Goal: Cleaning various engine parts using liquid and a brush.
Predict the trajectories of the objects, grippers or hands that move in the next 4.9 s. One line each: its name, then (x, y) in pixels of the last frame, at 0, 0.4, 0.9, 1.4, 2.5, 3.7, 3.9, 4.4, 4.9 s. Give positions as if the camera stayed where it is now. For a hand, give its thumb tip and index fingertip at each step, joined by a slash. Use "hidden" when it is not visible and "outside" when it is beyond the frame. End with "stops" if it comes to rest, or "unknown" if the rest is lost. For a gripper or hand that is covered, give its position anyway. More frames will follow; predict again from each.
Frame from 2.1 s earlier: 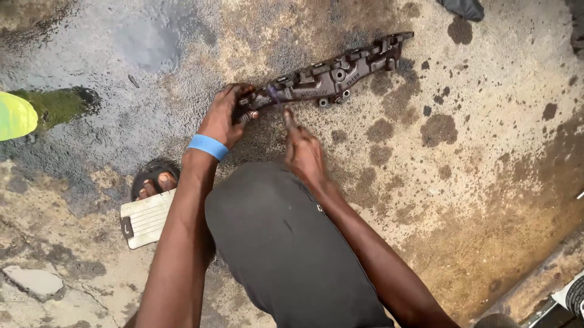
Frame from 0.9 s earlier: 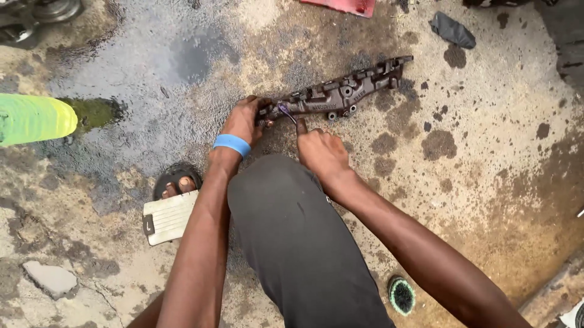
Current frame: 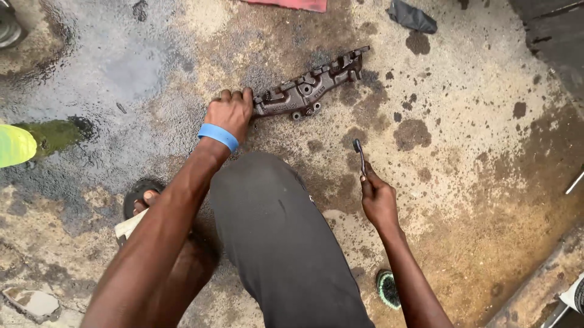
cast-iron exhaust manifold: (306, 88) (290, 79) (267, 75) (210, 84) (180, 56) (193, 39) (199, 55) (201, 60) (189, 52)
dark purple toothbrush: (361, 159) (356, 147) outside (206, 42) (221, 55) (206, 47) (213, 62) (222, 77) (204, 56)
left hand: (239, 113)/(238, 96) (253, 117)/(240, 93) (239, 108)/(241, 75) (171, 129)/(171, 89) (134, 104)/(129, 53) (160, 96)/(147, 81) (173, 105)/(158, 88) (173, 111)/(160, 91) (162, 100)/(156, 85)
right hand: (365, 184)/(362, 177) (358, 174)/(355, 157) (317, 37)/(310, 16) (224, 59)/(210, 31) (251, 81)/(243, 67) (230, 55)/(225, 50) (236, 67)/(242, 82) (240, 95)/(234, 85) (246, 65)/(225, 55)

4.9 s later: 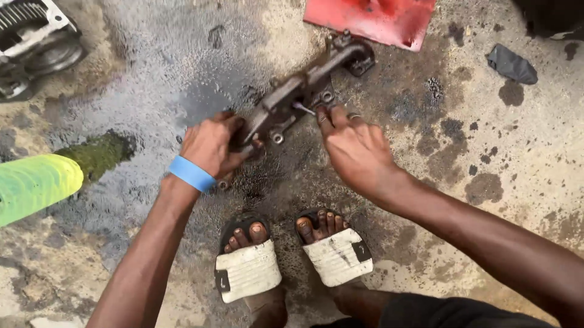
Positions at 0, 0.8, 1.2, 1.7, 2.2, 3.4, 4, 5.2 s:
cast-iron exhaust manifold: (287, 98) (285, 97) (298, 108) (296, 116) (299, 103) (292, 103) (273, 85) (243, 91)
dark purple toothbrush: (308, 109) (314, 113) (322, 133) (329, 150) (315, 129) hidden (343, 79) (317, 18)
open plastic bottle of yellow-green liquid: (35, 185) (35, 185) (35, 185) (35, 185) (35, 185) (35, 185) (35, 185) outside
left hand: (249, 149)/(243, 129) (244, 151)/(237, 125) (245, 158)/(242, 129) (258, 164)/(247, 134) (251, 162)/(245, 125) (240, 162)/(241, 126) (224, 139)/(220, 114) (19, 205)/outside
right hand: (359, 132)/(331, 112) (340, 142)/(328, 132) (328, 132)/(321, 147) (327, 141)/(312, 139) (339, 160)/(324, 147) (355, 107)/(330, 102) (373, 107)/(365, 94) (339, 54)/(336, 34)

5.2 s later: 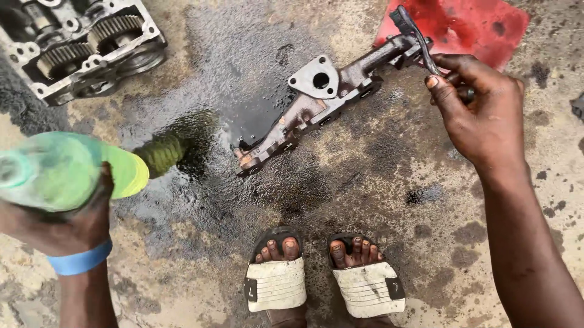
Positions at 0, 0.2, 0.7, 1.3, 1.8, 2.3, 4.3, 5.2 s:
cast-iron exhaust manifold: (324, 100) (334, 103) (339, 105) (344, 103) (344, 106) (339, 85) (346, 66) (345, 85)
dark purple toothbrush: (421, 44) (432, 41) (423, 4) (429, 13) (430, 17) outside hidden hidden
open plastic bottle of yellow-green liquid: (68, 171) (187, 146) (290, 82) (301, 75) (299, 81) (88, 133) (69, 157) (69, 157)
left hand: (112, 163)/(49, 154) (201, 159)/(151, 115) (246, 134)/(247, 83) (254, 133)/(258, 77) (258, 131)/(255, 83) (138, 149)/(47, 131) (299, 117)/(286, 94) (298, 143)/(287, 110)
right hand: (435, 82)/(436, 62) (439, 76)/(441, 56) (426, 13)/outside (415, 27)/(432, 41) (415, 31)/(433, 44) (411, 12)/(427, 17) (388, 68)/(386, 62) (411, 69)/(406, 64)

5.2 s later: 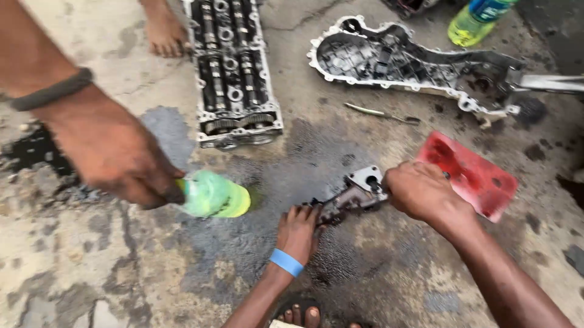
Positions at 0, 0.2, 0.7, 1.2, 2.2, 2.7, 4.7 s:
cast-iron exhaust manifold: (356, 196) (350, 198) (355, 197) (352, 195) (363, 191) (371, 193) (393, 162)
dark purple toothbrush: hidden (377, 184) hidden hidden (376, 217) (379, 228) hidden
left hand: (319, 229)/(316, 204) (311, 229)/(312, 203) (307, 233)/(314, 201) (308, 229)/(314, 200) (304, 232)/(312, 204) (318, 225)/(321, 200) (365, 219)/(359, 196)
right hand: (395, 190)/(393, 188) (389, 187)/(387, 180) (399, 173)/(399, 179) (380, 182)/(392, 178) (391, 244)/(382, 228) (387, 250)/(382, 242) unknown

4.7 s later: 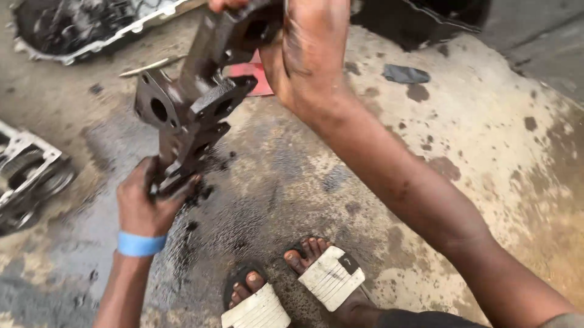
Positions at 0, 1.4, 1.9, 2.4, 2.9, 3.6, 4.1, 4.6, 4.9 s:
cast-iron exhaust manifold: (196, 96) (429, 65) (371, 75) stops
dark purple toothbrush: hidden (517, 70) (465, 76) (289, 123) (325, 99) (325, 106) (328, 109) stops
left hand: (193, 179)/(168, 163) (363, 52)/(373, 36) (167, 236)/(147, 219) (151, 190)/(144, 172) (200, 215)/(200, 200) (201, 196)/(203, 174) (202, 199)/(203, 178) (203, 191)/(203, 173) (204, 186)/(204, 172)

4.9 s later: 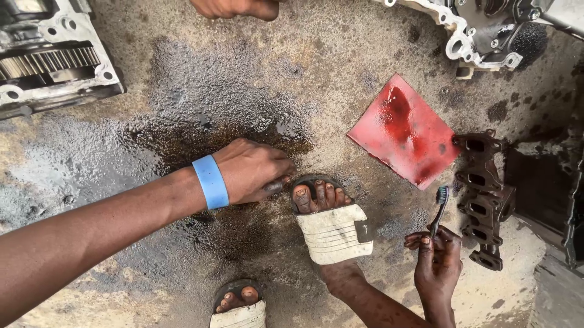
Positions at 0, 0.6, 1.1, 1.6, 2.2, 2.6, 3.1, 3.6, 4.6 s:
cast-iron exhaust manifold: (482, 199) (482, 199) (482, 199) (482, 199) (482, 199) (482, 199) (482, 199) (482, 199) (501, 207)
dark purple toothbrush: (438, 214) (437, 217) (446, 188) (447, 179) (451, 176) (453, 176) (456, 178) (464, 187) (502, 134)
stained red sheet: (403, 131) (403, 131) (395, 132) (389, 138) (391, 133) (390, 132) (391, 130) (392, 137) (382, 138)
left hand: (271, 190)/(281, 172) (275, 187)/(291, 162) (341, 149)/(349, 120) (366, 147)/(368, 101) (358, 153)/(366, 106) (364, 134)/(366, 113) (382, 126)/(372, 112) (380, 132)/(381, 123) (379, 127)/(381, 117)
right hand: (425, 238)/(430, 230) (424, 240)/(429, 231) (434, 211)/(443, 200) (435, 201)/(438, 193) (438, 197)/(438, 192) (437, 200)/(438, 193) (436, 200)/(437, 193) (448, 203)/(449, 193) (485, 168)/(505, 153)

